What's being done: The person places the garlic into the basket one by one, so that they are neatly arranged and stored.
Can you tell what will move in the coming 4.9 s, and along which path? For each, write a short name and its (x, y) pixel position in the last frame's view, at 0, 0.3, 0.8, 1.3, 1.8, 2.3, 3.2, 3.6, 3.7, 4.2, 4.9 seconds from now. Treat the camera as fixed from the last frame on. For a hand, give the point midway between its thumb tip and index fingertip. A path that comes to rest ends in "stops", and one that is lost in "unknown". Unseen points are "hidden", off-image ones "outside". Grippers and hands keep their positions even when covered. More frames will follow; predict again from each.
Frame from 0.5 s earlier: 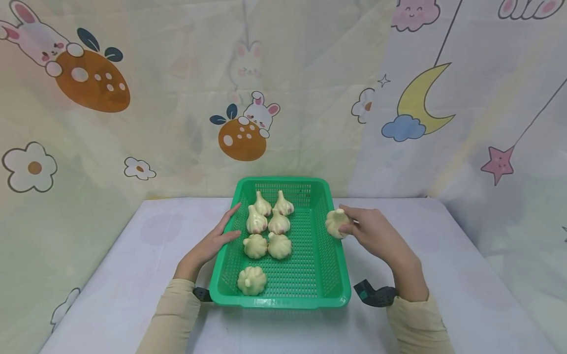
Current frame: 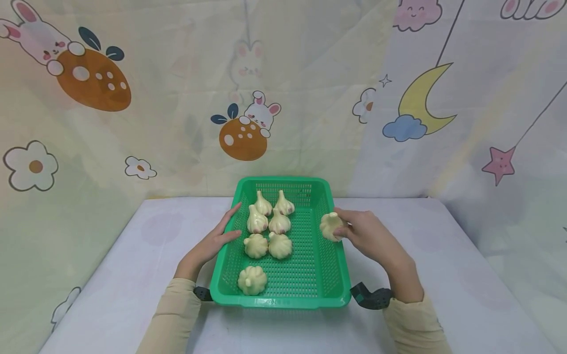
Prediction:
white garlic bulb: (332, 227) (327, 230) (318, 234) (315, 234) (308, 240) (302, 245) (297, 259) (294, 263) (294, 264) (295, 267) (293, 269)
right hand: (336, 224) (329, 227) (320, 231) (316, 232) (309, 239) (304, 246) (298, 260) (297, 266) stops

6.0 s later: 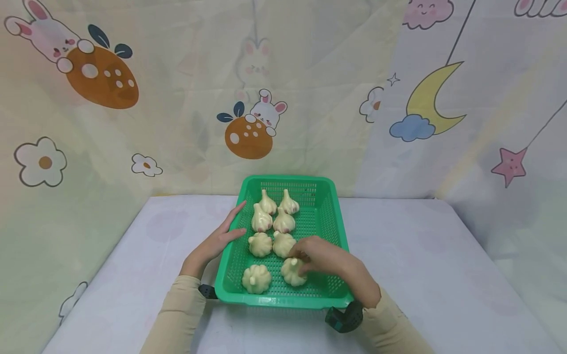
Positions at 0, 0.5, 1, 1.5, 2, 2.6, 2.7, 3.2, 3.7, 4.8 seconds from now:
right hand: (295, 271) (296, 269) (296, 271) (293, 272) (292, 272) (291, 272) (292, 272) (292, 271) (288, 262) (269, 273)

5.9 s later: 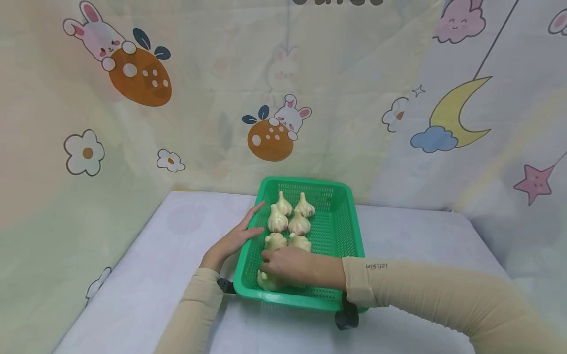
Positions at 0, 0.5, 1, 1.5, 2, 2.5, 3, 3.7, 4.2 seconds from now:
right hand: (272, 277) (273, 268) (275, 268) (274, 267) (278, 265) (310, 196) (313, 204) (308, 211) (304, 208)

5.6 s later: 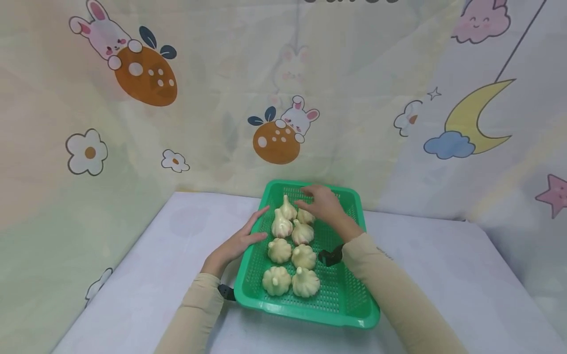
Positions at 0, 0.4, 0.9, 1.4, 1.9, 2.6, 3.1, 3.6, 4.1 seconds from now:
right hand: (299, 200) (286, 221) (290, 232) (287, 233) (282, 227) (307, 239) (308, 240) (319, 215) unknown

